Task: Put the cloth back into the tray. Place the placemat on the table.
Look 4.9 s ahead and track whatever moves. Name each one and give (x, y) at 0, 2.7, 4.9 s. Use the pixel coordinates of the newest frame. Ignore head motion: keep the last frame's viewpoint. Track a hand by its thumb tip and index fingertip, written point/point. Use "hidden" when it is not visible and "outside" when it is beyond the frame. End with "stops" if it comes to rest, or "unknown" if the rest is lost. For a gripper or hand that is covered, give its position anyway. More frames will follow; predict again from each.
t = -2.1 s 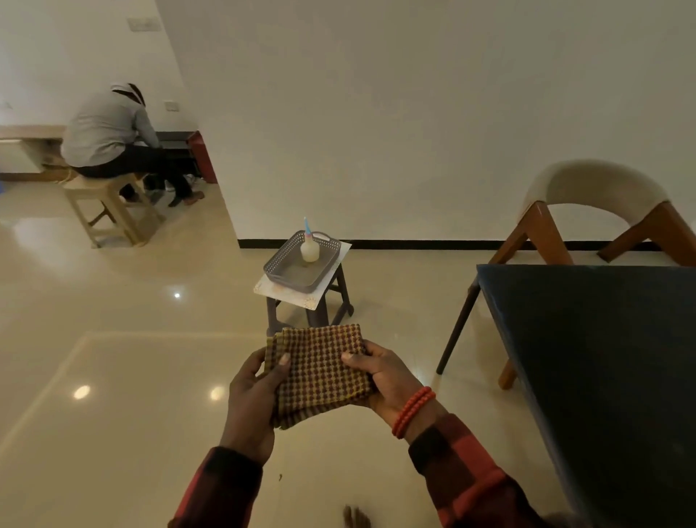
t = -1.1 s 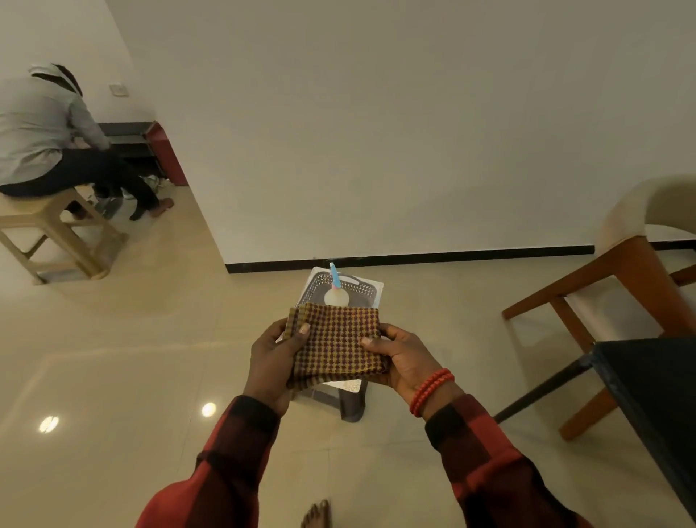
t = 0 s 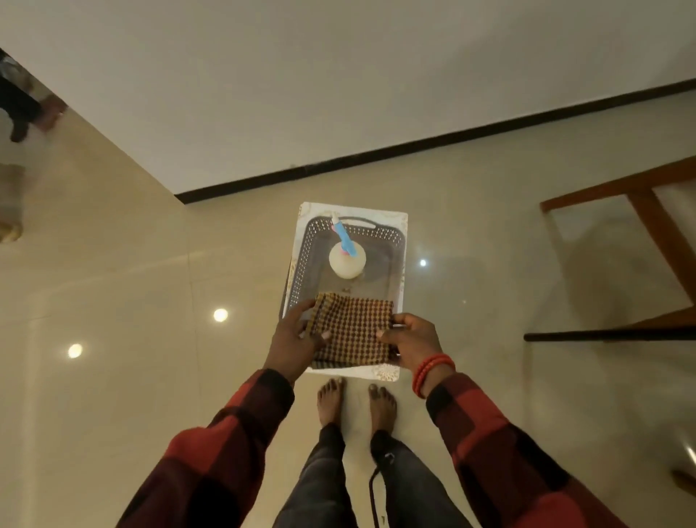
folded checkered cloth: (350, 330) (349, 310) (349, 310)
white floral placemat: (353, 214) (348, 370) (508, 262)
left hand: (329, 333)/(322, 302) (299, 289)/(300, 273) (435, 272)/(423, 272)
right hand: (379, 337)/(380, 324) (406, 299)/(404, 285) unknown

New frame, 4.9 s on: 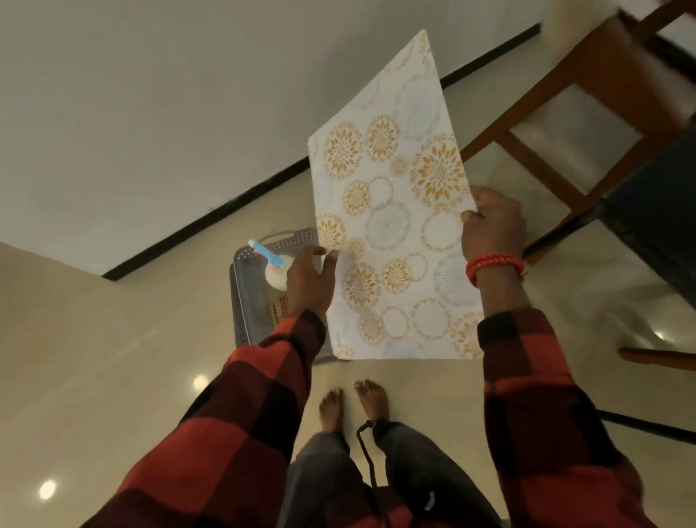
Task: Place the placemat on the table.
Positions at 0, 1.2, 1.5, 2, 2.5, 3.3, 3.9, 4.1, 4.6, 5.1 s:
white floral placemat: (391, 223) outside outside outside outside outside outside outside outside outside
left hand: (334, 251)/(328, 255) (592, 175)/(599, 113) outside outside outside outside outside outside outside outside

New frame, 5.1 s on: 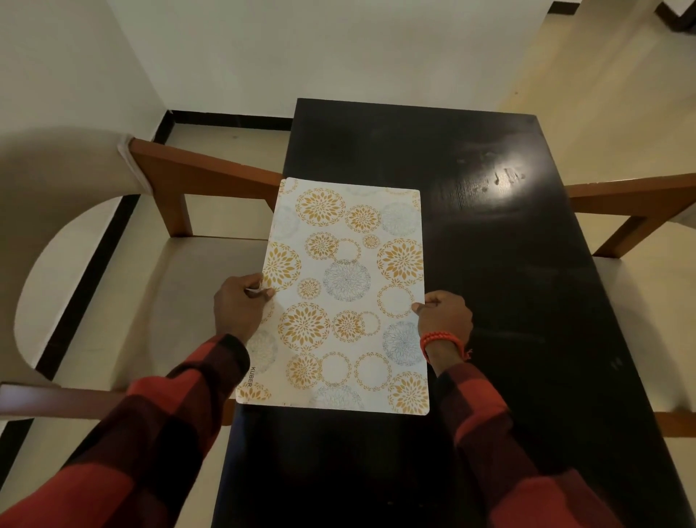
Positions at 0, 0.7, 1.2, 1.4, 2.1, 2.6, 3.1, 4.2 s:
white floral placemat: (341, 294) (342, 292) (345, 294) (351, 285) (479, 318) outside (650, 359) (537, 294)
left hand: (273, 290)/(262, 276) (294, 298)/(274, 287) (263, 300)/(265, 269) (262, 303)/(257, 267) (342, 336)/(324, 272) (538, 414)/(511, 344) (539, 370)/(532, 328) (476, 307)/(468, 282)
right hand: (414, 306)/(423, 299) (416, 317)/(424, 297) (431, 317)/(432, 295) (449, 315)/(451, 290) (650, 379)/(654, 333) outside outside (619, 314)/(611, 310)

